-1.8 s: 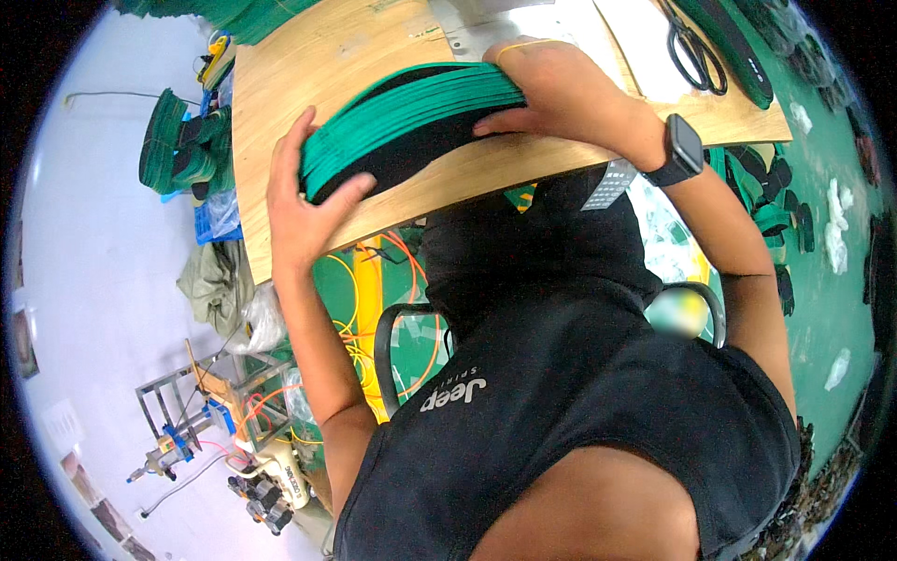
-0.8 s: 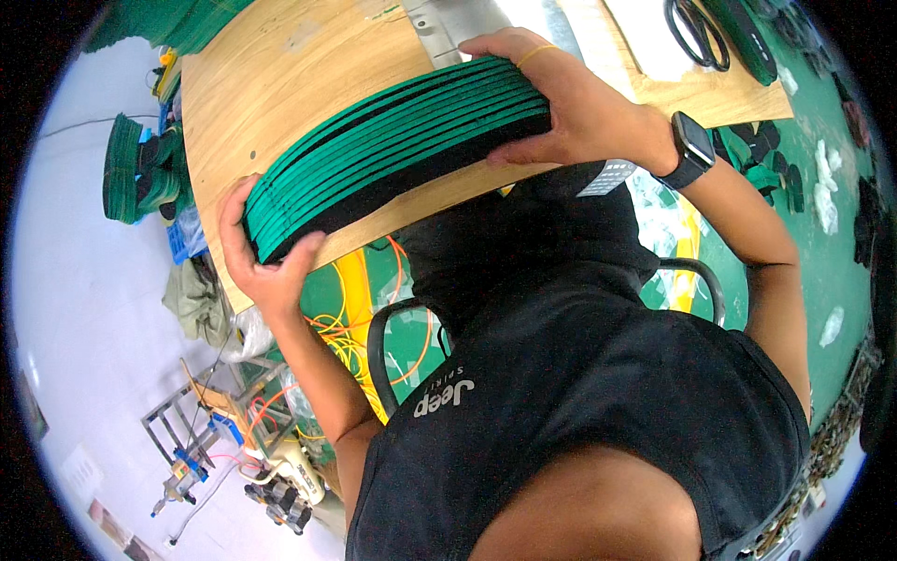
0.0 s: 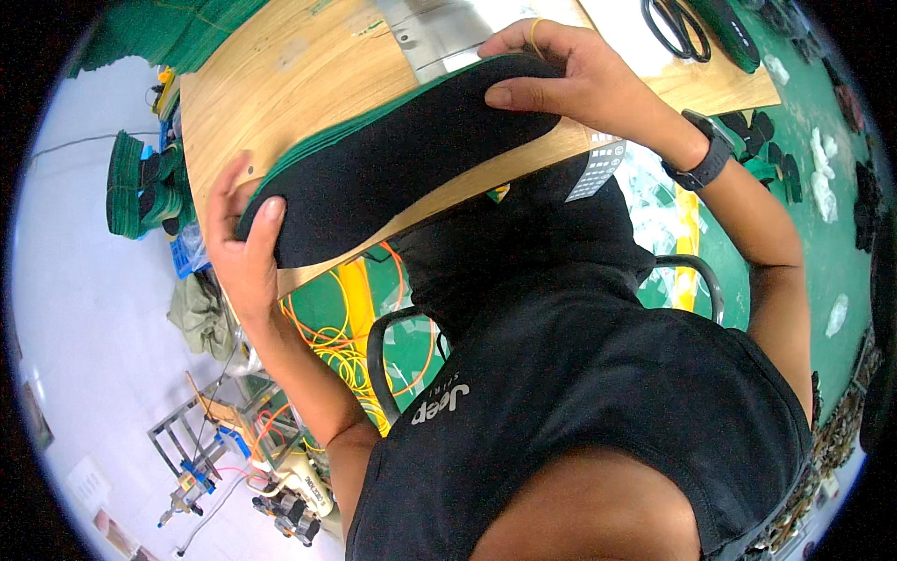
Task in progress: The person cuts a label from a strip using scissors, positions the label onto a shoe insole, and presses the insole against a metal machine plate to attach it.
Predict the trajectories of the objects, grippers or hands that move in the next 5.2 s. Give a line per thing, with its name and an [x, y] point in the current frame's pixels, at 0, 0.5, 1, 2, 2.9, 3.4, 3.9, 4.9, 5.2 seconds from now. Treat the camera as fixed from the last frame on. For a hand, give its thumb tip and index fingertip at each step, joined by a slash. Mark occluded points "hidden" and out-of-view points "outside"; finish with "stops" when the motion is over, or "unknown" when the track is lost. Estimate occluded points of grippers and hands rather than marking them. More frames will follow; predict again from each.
stack of black and green insoles: [395, 160] [419, 138] [424, 136] [411, 141] [410, 118] [400, 70] [384, 47] stops
left hand: [277, 195]/[247, 157] [244, 184]/[265, 140] [336, 231]/[272, 149] [333, 235]/[262, 149] [330, 210]/[246, 133] [324, 158]/[251, 90] [307, 123]/[244, 76] [276, 144]/[230, 100] [232, 154]/[221, 130]
right hand: [495, 102]/[485, 55] [524, 82]/[511, 34] [532, 144]/[514, 46] [541, 145]/[531, 52] [524, 106]/[505, 42] [508, 56]/outside [493, 27]/outside [531, 3]/outside outside

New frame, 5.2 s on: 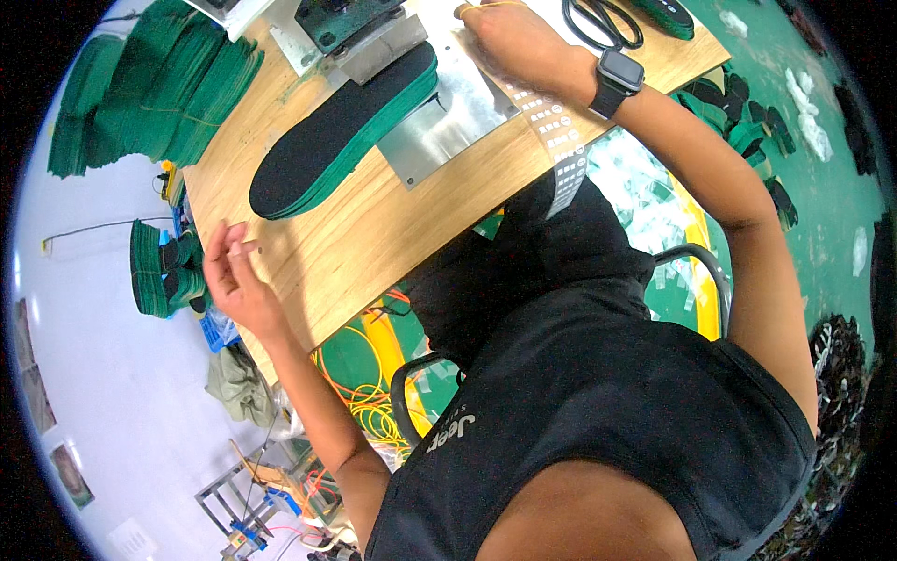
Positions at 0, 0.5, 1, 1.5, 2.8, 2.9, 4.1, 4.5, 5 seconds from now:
translucent label strip: [558, 133] [465, 153] [410, 202] [390, 178] [456, 150] [455, 151] [504, 131] [457, 136] [457, 132]
left hand: [239, 237]/[225, 218] [441, 123]/[459, 143] [374, 175]/[372, 164] [271, 142]/[280, 132] [373, 126]/[336, 96] [374, 125]/[336, 95] [334, 124]/[326, 119] [308, 135]/[308, 146] [311, 136]/[308, 145]
right hand: [486, 32]/[482, 25] [527, 240]/[501, 219] [420, 202]/[430, 179] [374, 141]/[392, 172] [429, 76]/[429, 97] [430, 76]/[429, 97] [488, 31]/[475, 45] [430, 82]/[431, 100] [425, 82]/[429, 102]

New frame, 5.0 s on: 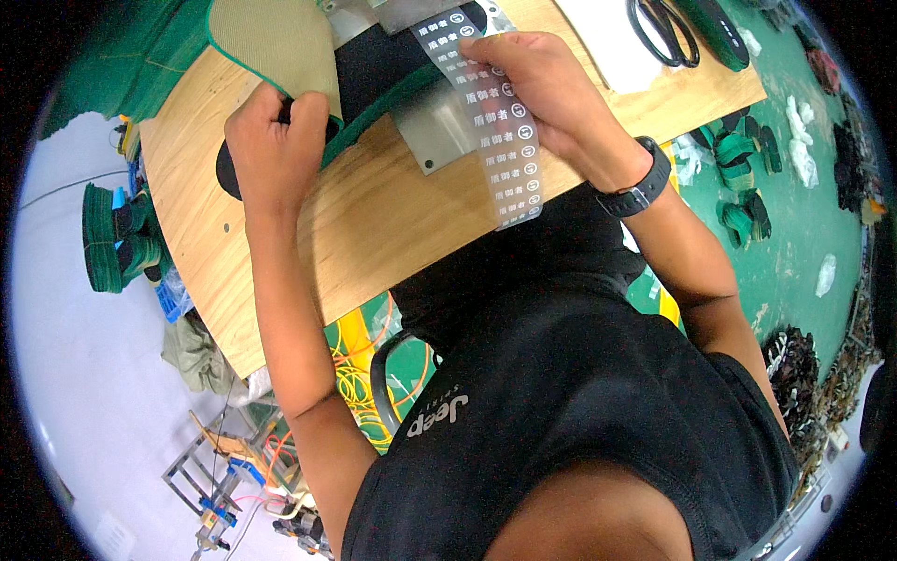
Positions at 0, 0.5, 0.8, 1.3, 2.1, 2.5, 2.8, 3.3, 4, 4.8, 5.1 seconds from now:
stack of black and green insoles: [357, 91] [354, 78] [354, 77] [353, 89] [345, 100] [343, 105] [351, 94] [358, 79] [339, 100] [343, 94] [351, 83]
translucent label strip: [498, 115] [495, 120] [497, 120] [545, 107] [505, 114] [507, 115] [497, 124] [501, 119] [504, 113] [495, 126] [501, 127]
left hand: [305, 91]/[299, 101] [394, 96]/[347, 39] [396, 92]/[348, 34] [307, 75]/[306, 63] [289, 45]/[297, 48] [302, 48]/[306, 65] [327, 52]/[315, 62] [386, 100]/[340, 59] [282, 78]/[279, 68] [296, 81]/[299, 80] [393, 99]/[354, 62]
right hand: [467, 46]/[466, 70] [496, 20]/[475, 60] [501, 20]/[485, 63] [537, 8]/[522, 21] [478, 38]/[476, 58] [471, 39]/[471, 62] [465, 42]/[468, 69] [490, 43]/[494, 74] [485, 41]/[481, 61] [475, 50]/[482, 84] [481, 50]/[480, 74]

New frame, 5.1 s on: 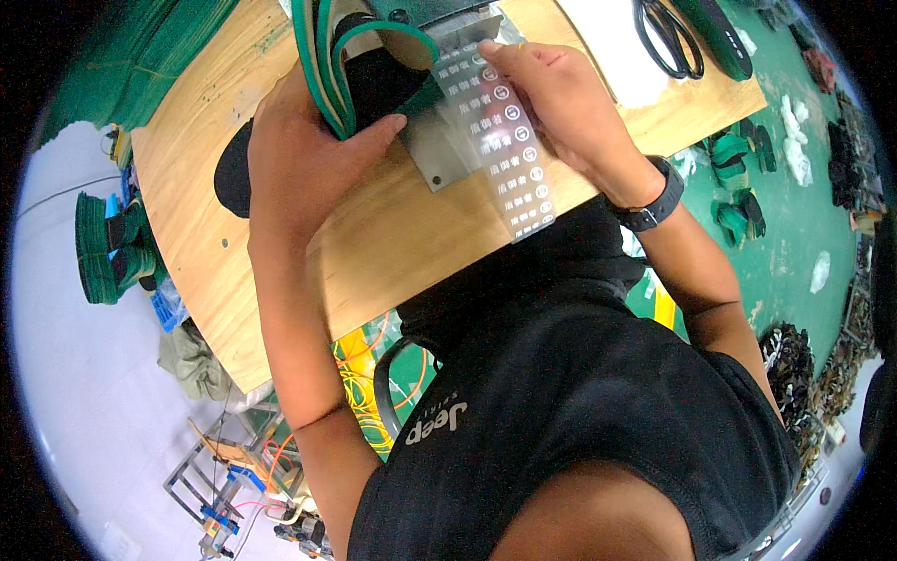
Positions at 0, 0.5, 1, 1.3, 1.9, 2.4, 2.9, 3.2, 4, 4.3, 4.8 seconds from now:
stack of black and green insoles: [353, 98] [352, 103] [338, 119] [337, 119] [359, 109] [355, 90] [347, 88] [338, 114] [341, 118] [345, 112] [354, 101]
translucent label strip: [505, 140] [541, 121] [498, 129] [497, 128] [499, 141] [527, 118] [526, 120] [516, 119] [498, 134] [497, 146] [501, 138]
left hand: [395, 112]/[353, 73] [327, 95]/[309, 84] [283, 93]/[281, 80] [290, 85]/[287, 76] [338, 88]/[295, 73] [384, 110]/[326, 46] [362, 95]/[331, 63] [300, 80]/[298, 79] [287, 79]/[282, 79] [320, 89]/[302, 84] [369, 120]/[331, 104]
right hand: [484, 60]/[482, 85] [528, 28]/[516, 47] [471, 56]/[474, 86] [466, 64]/[479, 92] [471, 58]/[483, 92] [520, 31]/[517, 57] [523, 22]/[513, 45] [504, 34]/[497, 54] [478, 59]/[485, 94] [467, 65]/[477, 94] [484, 67]/[490, 92]

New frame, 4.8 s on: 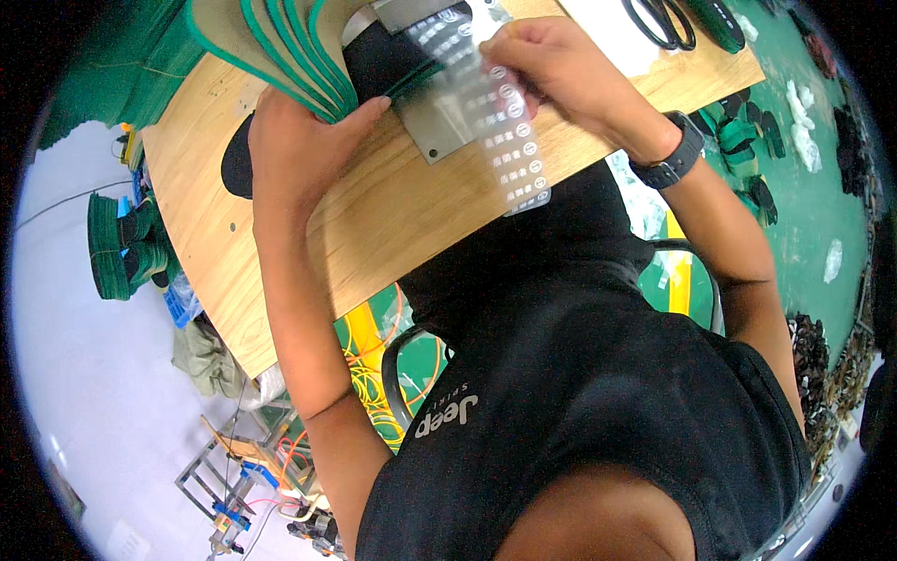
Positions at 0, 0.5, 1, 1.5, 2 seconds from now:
stack of black and green insoles: [357, 84] [341, 100] [338, 106] [344, 102] [344, 101]
translucent label strip: [502, 115] [487, 111] [487, 107] [482, 113] [488, 128]
left hand: [373, 101]/[336, 88] [285, 82]/[271, 72] [290, 84]/[280, 80] [289, 82]/[276, 79] [294, 89]/[272, 79]
right hand: [481, 47]/[489, 72] [474, 30]/[470, 54] [471, 50]/[479, 78] [462, 59]/[478, 82] [465, 61]/[480, 87]

